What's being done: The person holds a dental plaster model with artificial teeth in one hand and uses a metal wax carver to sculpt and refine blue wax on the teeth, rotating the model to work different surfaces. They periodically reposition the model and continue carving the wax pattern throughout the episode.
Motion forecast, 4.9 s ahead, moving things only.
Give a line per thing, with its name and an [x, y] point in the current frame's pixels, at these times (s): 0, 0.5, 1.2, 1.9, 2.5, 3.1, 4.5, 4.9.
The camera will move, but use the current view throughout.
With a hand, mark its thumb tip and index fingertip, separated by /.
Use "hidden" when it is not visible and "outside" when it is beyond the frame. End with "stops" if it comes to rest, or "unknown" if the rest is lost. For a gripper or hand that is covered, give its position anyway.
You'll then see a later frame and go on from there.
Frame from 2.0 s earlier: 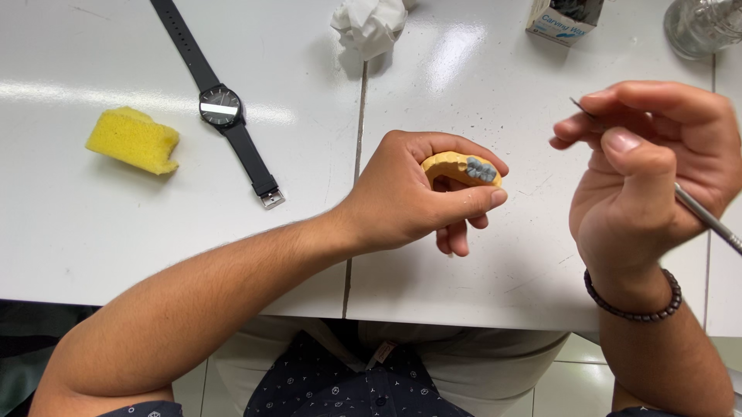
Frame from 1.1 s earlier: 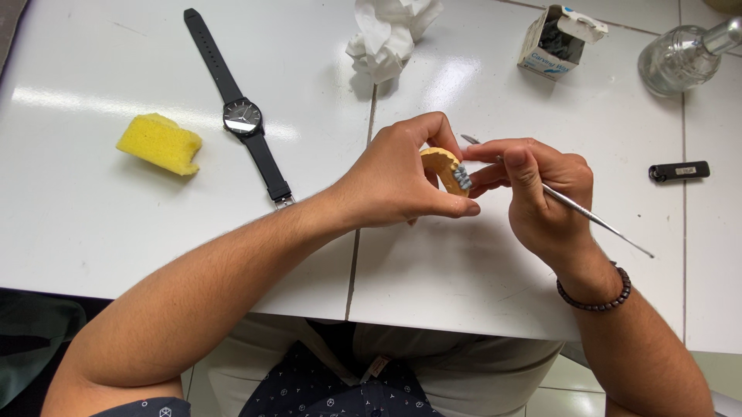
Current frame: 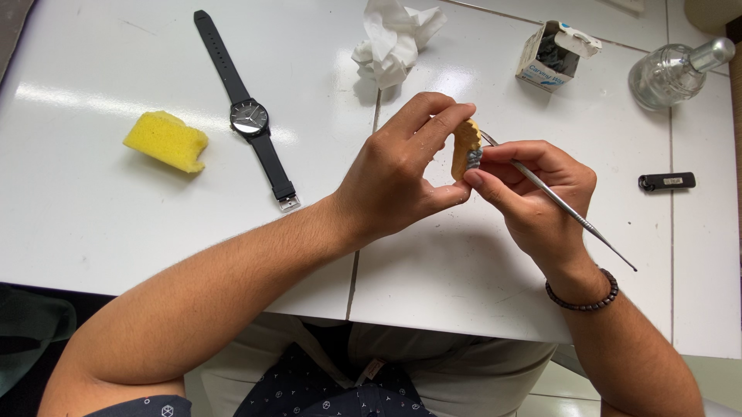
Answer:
yellow dental plaster model with blue wax: [466, 149] [463, 158] [447, 167] [464, 161] [457, 176] stops
metal wax carver: [559, 202] [550, 224] [564, 243] [581, 205] [574, 229] [577, 224] [577, 223] [574, 231]
left hand: [464, 176]/[472, 108] [455, 183]/[494, 112] [452, 191]/[472, 158] [487, 199]/[470, 141] [470, 204]/[465, 158] [468, 203]/[466, 156] [461, 196]/[463, 160] [467, 201]/[462, 159]
right hand: [475, 175]/[487, 151] [469, 183]/[484, 161] [554, 194]/[512, 170] [519, 168]/[524, 171] [500, 186]/[517, 204] stops

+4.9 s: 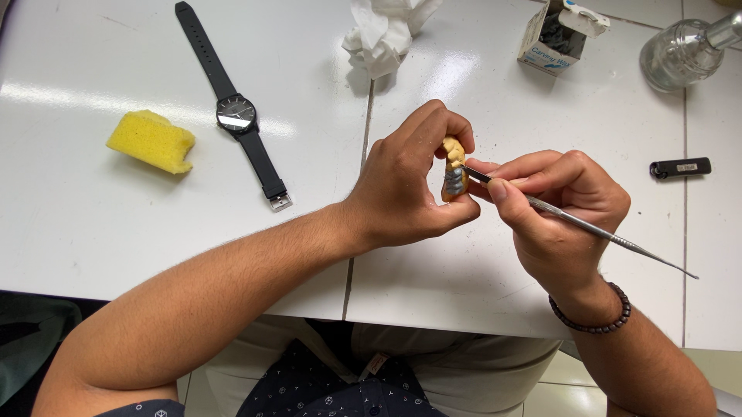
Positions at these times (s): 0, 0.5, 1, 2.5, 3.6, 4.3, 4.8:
yellow dental plaster model with blue wax: [453, 169] [452, 170] [453, 170] [433, 71] [440, 171] [434, 199] [436, 200]
metal wax carver: [580, 224] [575, 224] [588, 195] [571, 105] [556, 179] [551, 227] [553, 228]
left hand: [468, 193]/[462, 150] [469, 196]/[462, 152] [465, 192]/[462, 146] [469, 100]/[441, 53] [470, 196]/[438, 157] [457, 224]/[433, 179] [454, 223]/[436, 180]
right hand: [501, 178]/[520, 194] [497, 180]/[513, 197] [510, 164]/[521, 177] [523, 49]/[527, 54] [490, 164]/[495, 163] [480, 205]/[492, 210] [477, 207]/[490, 213]

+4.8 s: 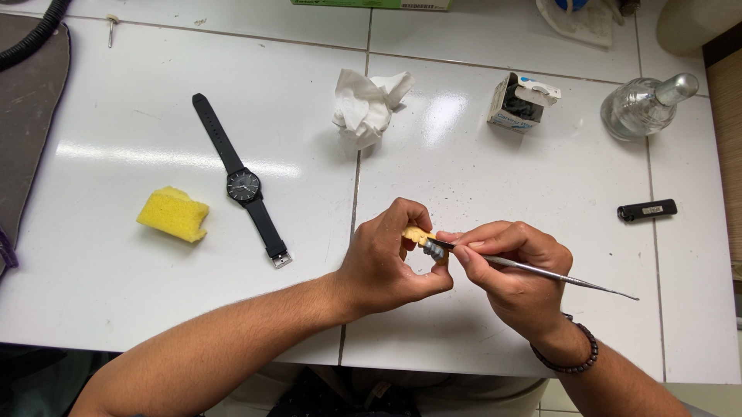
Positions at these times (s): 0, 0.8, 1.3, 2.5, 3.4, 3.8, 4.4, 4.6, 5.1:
yellow dental plaster model with blue wax: [425, 243] [426, 244] [426, 242] [432, 233] [424, 241] [420, 247] [419, 250] [426, 233] [421, 215]
metal wax carver: [533, 269] [534, 270] [537, 271] [584, 221] [536, 255] [539, 266] [532, 267] [559, 251] [587, 219]
left hand: [444, 263]/[424, 226] [443, 267]/[425, 227] [444, 263]/[423, 225] [445, 251]/[429, 218] [428, 249]/[427, 214] [419, 255]/[427, 223] [419, 258]/[426, 228] [442, 250]/[425, 210] [453, 242]/[422, 209]
right hand: [464, 249]/[476, 254] [462, 250]/[475, 258] [467, 247]/[477, 252] [576, 180]/[504, 211] [465, 247]/[473, 246] [460, 253]/[476, 259] [455, 260]/[467, 264] [490, 232]/[498, 226] [553, 192]/[500, 174]

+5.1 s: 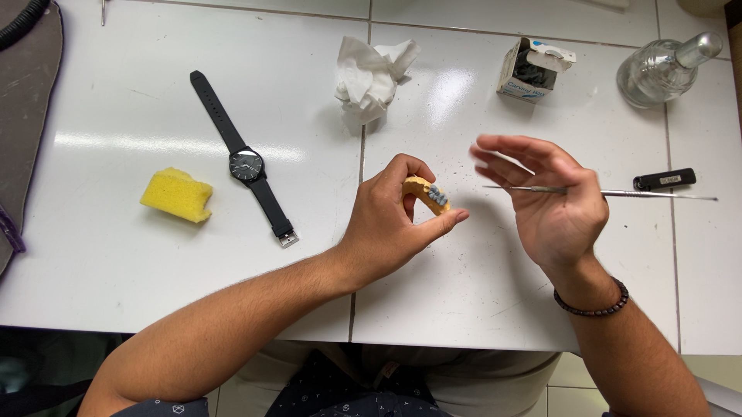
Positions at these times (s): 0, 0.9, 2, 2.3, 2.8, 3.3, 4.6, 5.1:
yellow dental plaster model with blue wax: [428, 193] [428, 217] [432, 222] stops
metal wax carver: [601, 192] [549, 273] [527, 302] [526, 302] [529, 303] [526, 306] [544, 306] [543, 299]
left hand: [462, 219]/[429, 187] [456, 225]/[428, 201] [451, 228]/[434, 203] [450, 227]/[432, 200] [451, 229]/[433, 202] [451, 229]/[431, 203] [459, 233]/[439, 199] [458, 231]/[437, 203]
right hand: [565, 165]/[509, 148] [465, 232]/[478, 227] [449, 244]/[470, 246] [448, 245]/[469, 247] [450, 245]/[471, 244] [449, 246]/[469, 248] [462, 239]/[483, 245] [460, 239]/[479, 245]

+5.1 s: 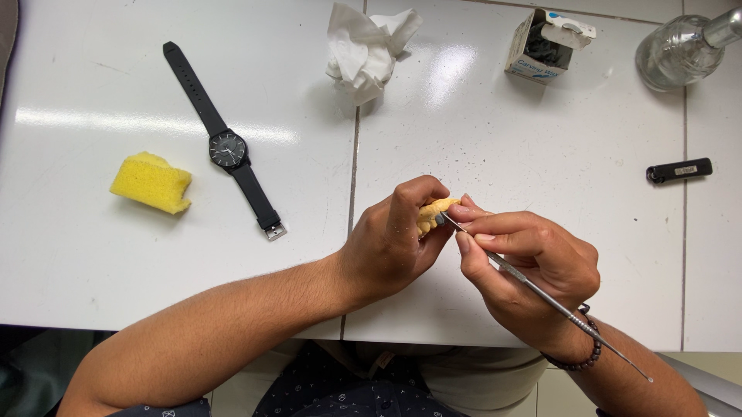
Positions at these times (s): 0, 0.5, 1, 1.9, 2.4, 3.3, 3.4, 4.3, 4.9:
metal wax carver: [546, 297] [544, 294] [545, 289] [550, 291] [549, 299] [548, 298] [546, 298] [625, 248] [609, 254]
left hand: [458, 221]/[436, 193] [454, 218]/[435, 191] [454, 217]/[438, 190] [452, 220]/[440, 191] [457, 221]/[435, 191] [458, 221]/[435, 195] [458, 222]/[435, 193] [468, 232]/[435, 171] [466, 221]/[450, 176]
right hand: [460, 231]/[480, 239] [460, 231]/[479, 236] [461, 230]/[479, 237] [463, 231]/[480, 238] [465, 233]/[485, 240] [465, 232]/[481, 237] [462, 233]/[480, 238] [549, 194]/[556, 188] [582, 197]/[538, 204]

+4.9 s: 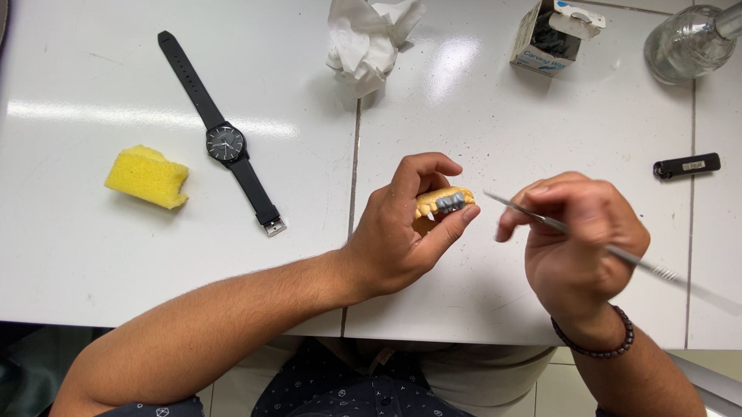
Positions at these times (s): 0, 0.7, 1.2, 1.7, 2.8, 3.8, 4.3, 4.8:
yellow dental plaster model with blue wax: [443, 202] [445, 216] [443, 216] [442, 217] [449, 225] [445, 243] [438, 232] [437, 237]
metal wax carver: [614, 250] [566, 293] [555, 295] [555, 296] [610, 275] [616, 291] [563, 311] [585, 322]
left hand: [468, 216]/[453, 171] [460, 218]/[454, 194] [459, 219]/[449, 196] [459, 221]/[448, 196] [469, 226]/[463, 204] [478, 259]/[449, 226] [475, 245]/[446, 214] [475, 254]/[447, 224]
right hand: [588, 193]/[542, 199] [479, 227]/[506, 237] [471, 231]/[496, 242] [470, 234]/[492, 242] [536, 223]/[559, 211] [518, 230]/[528, 223] [485, 244]/[511, 240] [471, 250]/[496, 257]

